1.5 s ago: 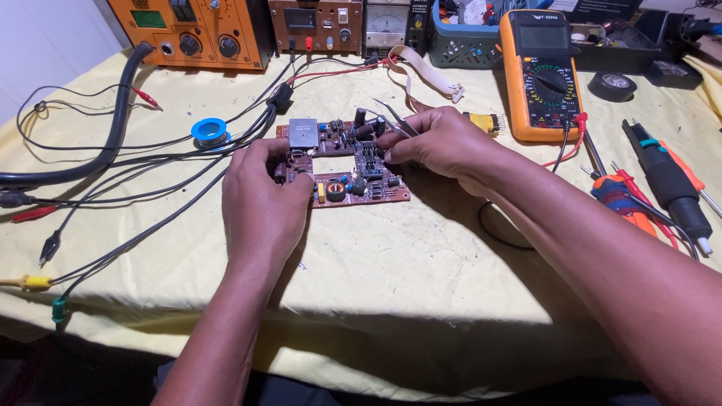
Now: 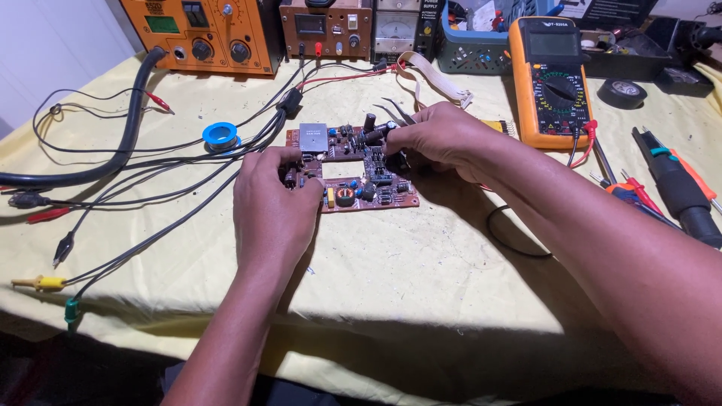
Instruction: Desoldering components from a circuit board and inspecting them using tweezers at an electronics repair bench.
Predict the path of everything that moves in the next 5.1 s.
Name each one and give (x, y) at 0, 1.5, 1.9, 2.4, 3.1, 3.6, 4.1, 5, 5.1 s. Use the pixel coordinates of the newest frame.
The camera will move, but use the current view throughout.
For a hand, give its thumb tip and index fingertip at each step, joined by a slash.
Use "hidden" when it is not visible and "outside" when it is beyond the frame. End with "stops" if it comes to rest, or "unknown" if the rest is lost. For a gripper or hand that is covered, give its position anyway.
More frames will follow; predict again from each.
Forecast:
curved metal tweezers: (408, 120) (399, 109) (400, 110) (425, 111) (415, 154) (407, 161) (394, 163) hidden hidden
left hand: (309, 185)/(296, 153) (309, 185)/(297, 152) (309, 185)/(297, 152) (310, 187)/(298, 152) (310, 185)/(296, 152) (310, 186)/(296, 152) (310, 185)/(296, 151) (380, 203)/(355, 177) (380, 202)/(355, 177)
right hand: (389, 149)/(403, 146) (383, 148)/(403, 145) (389, 148)/(404, 145) (431, 122)/(425, 136) (425, 166)/(422, 171) (422, 172)/(421, 183) (412, 162)/(409, 179) stops

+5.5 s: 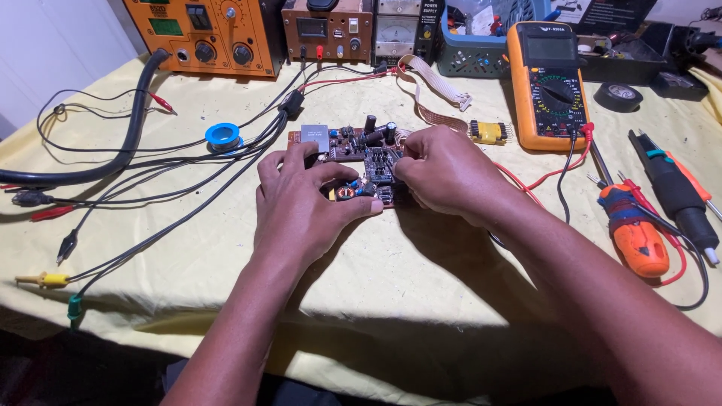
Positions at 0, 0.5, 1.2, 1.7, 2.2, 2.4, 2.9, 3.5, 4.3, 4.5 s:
curved metal tweezers: hidden hidden hidden (409, 144) (452, 139) (455, 157) (454, 157) (462, 153) stops
small black electronic component: hidden hidden hidden hidden (420, 107) (420, 115) (420, 117) (440, 138) (427, 108) (428, 111)
right hand: (411, 163)/(404, 182) (411, 162)/(405, 181) (414, 161)/(408, 179) (419, 154)/(420, 171) (455, 142)/(445, 155) (454, 147)/(441, 160) (454, 148)/(438, 160) (468, 163)/(464, 171) (468, 139)/(450, 155) (464, 141)/(449, 156)

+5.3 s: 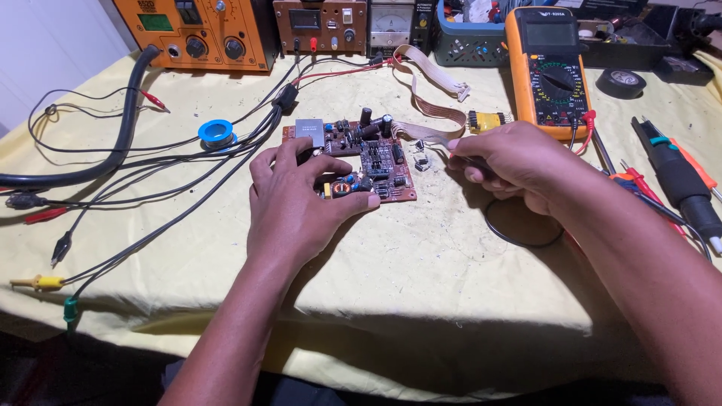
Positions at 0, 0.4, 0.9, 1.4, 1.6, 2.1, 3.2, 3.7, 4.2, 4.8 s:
curved metal tweezers: (460, 155) (405, 169) (397, 168) (394, 166) (397, 165) (397, 166) (403, 139) (394, 135) (400, 137) (406, 138)
right hand: (451, 147)/(454, 166) (411, 175)/(414, 202) (406, 176)/(405, 196) (414, 174)/(406, 189) (415, 172)/(407, 187) (413, 174)/(406, 187) (421, 138)/(405, 142) (403, 127)/(410, 137) (412, 144)/(417, 146) (412, 142)/(428, 160)

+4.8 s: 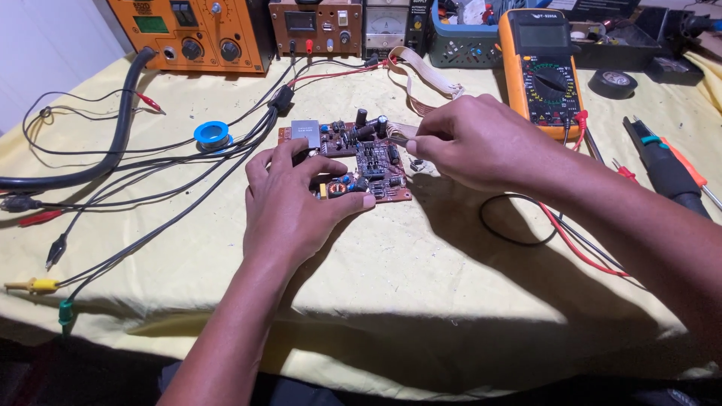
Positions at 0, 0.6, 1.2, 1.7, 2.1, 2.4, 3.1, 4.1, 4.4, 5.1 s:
curved metal tweezers: (404, 139) (397, 159) (397, 161) (397, 160) (398, 161) (400, 161) (408, 155) (452, 137) (451, 140) (448, 130)
small black electronic component: hidden hidden hidden hidden hidden hidden (391, 152) (425, 93) (422, 97) (411, 124)
right hand: (410, 143)/(426, 161) (400, 158)/(421, 187) (402, 160)/(421, 188) (403, 158)/(417, 187) (403, 160)/(420, 187) (407, 159)/(422, 187) (412, 154)/(418, 173) (455, 135)/(448, 149) (452, 138)/(445, 153) (460, 137)/(457, 124)

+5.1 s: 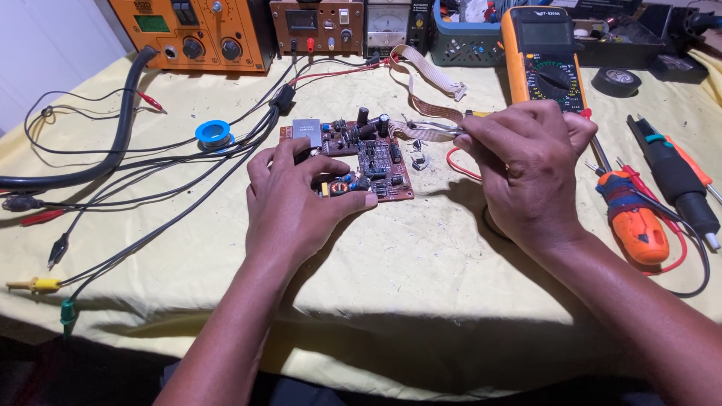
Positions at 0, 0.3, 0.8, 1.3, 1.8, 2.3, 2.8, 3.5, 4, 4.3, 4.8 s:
curved metal tweezers: (447, 129) (447, 128) (449, 139) (446, 140) (393, 158) (394, 161) stops
small black electronic component: (410, 123) (410, 122) (423, 130) (417, 142) hidden hidden hidden hidden hidden hidden hidden
right hand: (459, 135)/(456, 122) (459, 136)/(455, 126) (456, 142)/(454, 161) (451, 141)/(455, 164) (398, 154)/(404, 181) (399, 160)/(411, 188) (402, 161)/(415, 189) (401, 160)/(415, 185) (402, 160)/(407, 181) stops

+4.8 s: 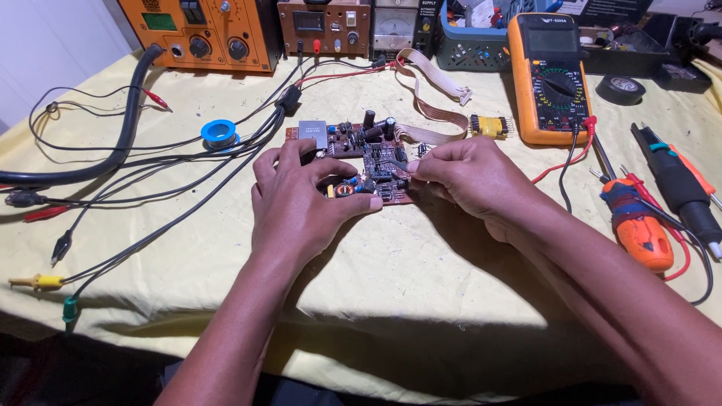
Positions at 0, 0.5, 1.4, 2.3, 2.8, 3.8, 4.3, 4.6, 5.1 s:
curved metal tweezers: (403, 166) (402, 165) (403, 164) (406, 166) (403, 140) (400, 134) (407, 132) stops
right hand: (407, 164)/(414, 185) (408, 164)/(421, 191) (408, 164)/(409, 181) (412, 163)/(426, 193) (371, 151)/(407, 161) (382, 161)/(386, 171) (377, 161)/(386, 164) (378, 161)/(387, 164) (373, 156)/(392, 162)

